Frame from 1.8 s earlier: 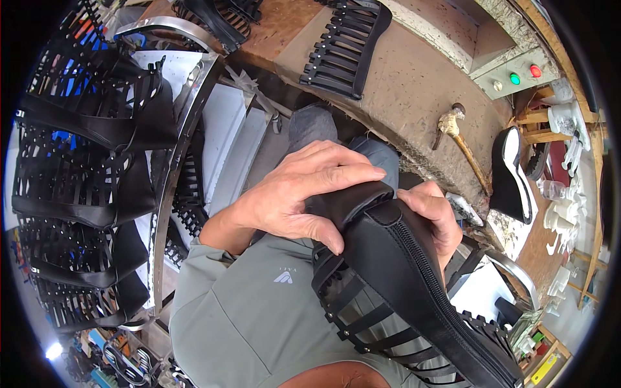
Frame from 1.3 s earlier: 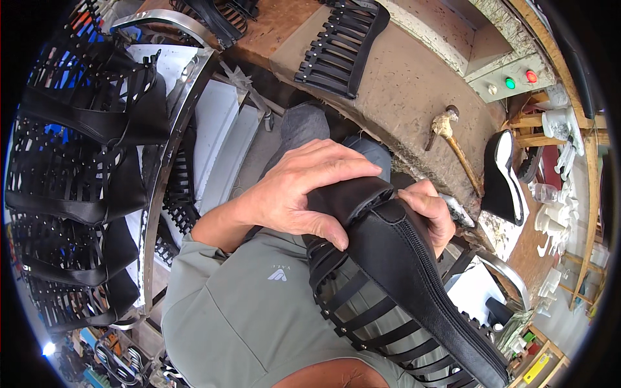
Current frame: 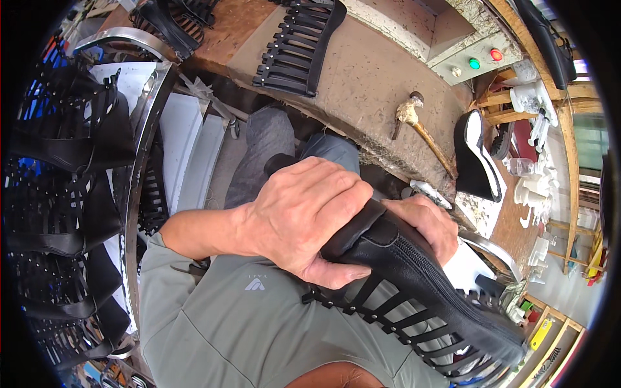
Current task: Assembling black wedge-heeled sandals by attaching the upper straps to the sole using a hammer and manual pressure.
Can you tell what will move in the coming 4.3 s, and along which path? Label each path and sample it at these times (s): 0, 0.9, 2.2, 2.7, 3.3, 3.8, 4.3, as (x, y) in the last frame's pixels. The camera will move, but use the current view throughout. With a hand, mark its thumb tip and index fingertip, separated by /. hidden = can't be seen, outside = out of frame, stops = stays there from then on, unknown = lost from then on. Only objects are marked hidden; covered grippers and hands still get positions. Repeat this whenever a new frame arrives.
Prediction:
black gladiator wedge sandal: (398, 267) (378, 183) (360, 172) (338, 158) (364, 204) (360, 170) (177, 203)
left hand: (364, 266)/(365, 191) (336, 139)/(329, 127) (299, 166)/(307, 134) (290, 170)/(282, 127) (315, 178)/(307, 130) (306, 155)/(300, 117) (216, 181)/(238, 118)
right hand: (375, 240)/(387, 204) (340, 167)/(344, 137) (346, 190)/(341, 180) (314, 193)/(306, 177) (401, 182)/(397, 170) (342, 213)/(344, 193) (261, 219)/(269, 127)

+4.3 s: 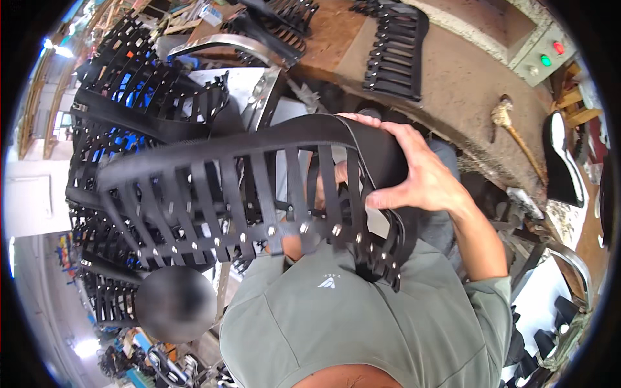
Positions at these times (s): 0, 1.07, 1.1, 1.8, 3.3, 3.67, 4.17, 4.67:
black gladiator wedge sandal: (291, 189) (283, 227) (286, 225) (347, 238) (366, 229) (384, 219) (361, 203) (412, 257)
left hand: (334, 167)/(349, 113) (338, 151)/(351, 107) (346, 149)/(359, 106) (344, 129)/(359, 90) (395, 157)/(407, 109) (413, 182)/(425, 122) (361, 103)/(374, 103) (393, 160)/(414, 156)
right hand: (374, 208)/(378, 123) (372, 215)/(383, 124) (370, 217)/(390, 128) (414, 161)/(401, 146) (404, 193)/(412, 156) (406, 205)/(428, 159) (401, 153)/(381, 155) (441, 177)/(446, 152)

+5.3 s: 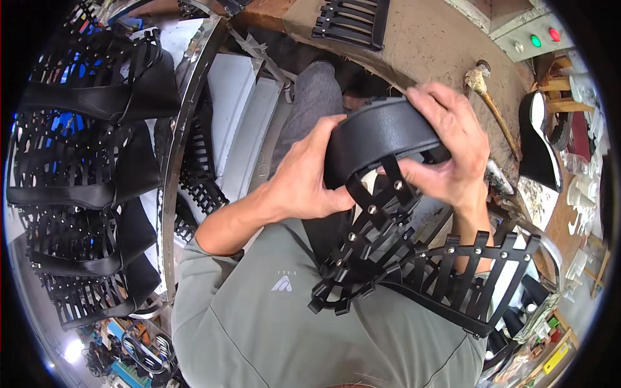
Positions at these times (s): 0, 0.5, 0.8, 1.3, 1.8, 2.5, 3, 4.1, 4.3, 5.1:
black gladiator wedge sandal: (388, 218) (391, 201) (383, 183) (396, 179) (348, 125) (386, 159) (376, 206) (357, 200) (362, 202) (358, 175)
black wedge sole with white top: (539, 144) (539, 144) (539, 144) (530, 117) outside outside stops
wooden-handled hammer: (490, 102) (490, 102) (490, 102) (490, 102) (490, 102) (490, 102) (450, 107) (408, 183) (427, 213) (455, 141)
left hand: (364, 194)/(352, 116) (353, 141)/(349, 99) (351, 133)/(352, 91) (320, 88)/(351, 75) (256, 99)/(279, 82) (261, 97)/(291, 87) (272, 153)/(308, 97) (283, 155)/(309, 105) (294, 149)/(313, 105) (315, 87)/(345, 43)
right hand: (398, 163)/(415, 94) (408, 122)/(434, 65) (414, 104)/(435, 74) (529, 152)/(551, 148) outside (477, 108)/(479, 79) (487, 52)/(452, 37) (382, 219)/(367, 184) (388, 238)/(377, 204) (467, 150)/(422, 130)

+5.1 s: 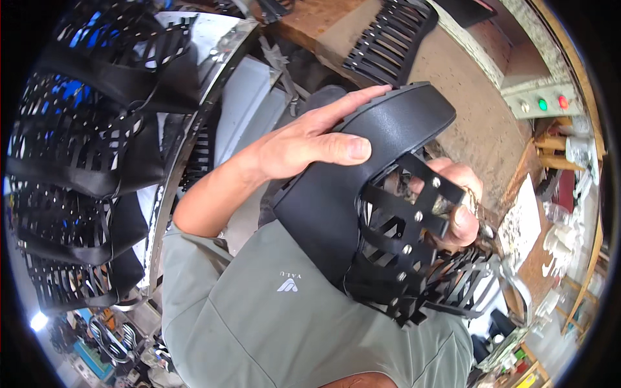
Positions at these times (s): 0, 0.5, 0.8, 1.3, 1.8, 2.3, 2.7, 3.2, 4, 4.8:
black gladiator wedge sandal: (378, 218) (388, 229) (373, 219) (381, 220) (368, 221) (368, 225) (397, 238) (414, 245) (404, 219) (421, 214)
wooden-handled hammer: (461, 206) (452, 224) (436, 250) (437, 233) (422, 286) (424, 286) (450, 268) (492, 234) (464, 239) (467, 256)
left hand: (364, 141)/(384, 93) (398, 162)/(391, 115) (369, 144)/(370, 124) (379, 152)/(379, 126) (352, 146)/(361, 136) (348, 145)/(359, 138) (403, 183)/(393, 123) (412, 199)/(400, 128) (401, 181)/(394, 116) (421, 186)/(405, 114)
right hand: (468, 214)/(436, 190) (431, 254)/(407, 224) (407, 267)/(398, 251) (422, 240)/(414, 218) (393, 279)/(395, 269) (395, 286)/(393, 273) (454, 259)/(426, 229) (453, 253)/(434, 232) (432, 258)/(419, 231) (440, 255)/(448, 232)

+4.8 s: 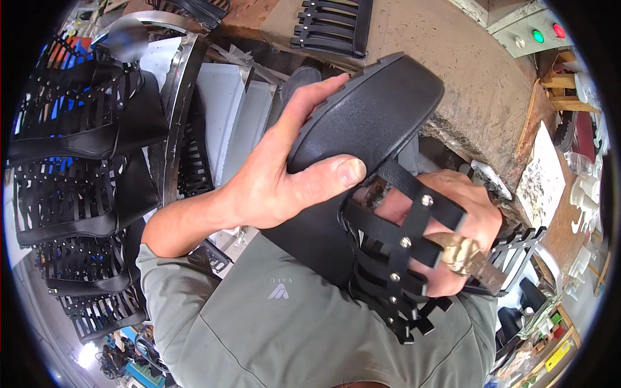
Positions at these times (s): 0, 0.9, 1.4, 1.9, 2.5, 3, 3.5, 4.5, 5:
black gladiator wedge sandal: (378, 209) (365, 216) (372, 212) (360, 204) (366, 216) (524, 155) (510, 62) (372, 192) (419, 236)
wooden-handled hammer: (456, 252) (421, 276) (417, 268) (414, 260) (455, 190) (527, 175) (510, 199) (395, 230) hidden
left hand: (361, 176)/(345, 83) (381, 131)/(371, 76) (397, 138)/(375, 76) (385, 139)/(362, 73) (347, 143)/(339, 43) unknown
right hand: (408, 259)/(412, 231) (391, 257)/(402, 238) (377, 259)/(386, 246) (372, 238)/(387, 226) (433, 183)/(441, 154) (533, 154)/(529, 142) (514, 171)/(521, 161) (383, 175)/(358, 172) (360, 139)/(346, 141)

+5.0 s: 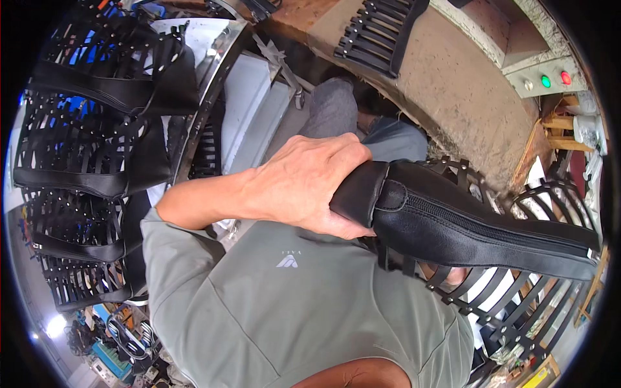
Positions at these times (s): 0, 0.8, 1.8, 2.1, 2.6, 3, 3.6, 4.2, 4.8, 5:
black gladiator wedge sandal: (437, 228) (455, 247) (421, 177) (404, 171) (402, 179) (393, 178) (384, 168) (390, 172) (393, 168) (385, 160)
wooden-handled hammer: hidden hidden (455, 195) (440, 244) (446, 203) (428, 257) (422, 239) (415, 233) (429, 249) (434, 232)
left hand: (360, 225)/(366, 164) (368, 242)/(386, 190) (416, 122)/(391, 136) (402, 110)/(365, 137) (411, 116)/(382, 135) (371, 98)/(372, 132) (255, 115)/(332, 123) (345, 205)/(349, 153) (354, 172)/(356, 149) (355, 170)/(358, 142)
right hand: (389, 148)/(373, 149) (473, 150)/(449, 146) (467, 201)/(450, 174) (426, 251)/(412, 230) (454, 219)/(437, 195) (422, 273)/(422, 242) (426, 255)/(407, 235) (420, 261)/(393, 232) (407, 260)/(391, 233) (414, 256)/(399, 232)

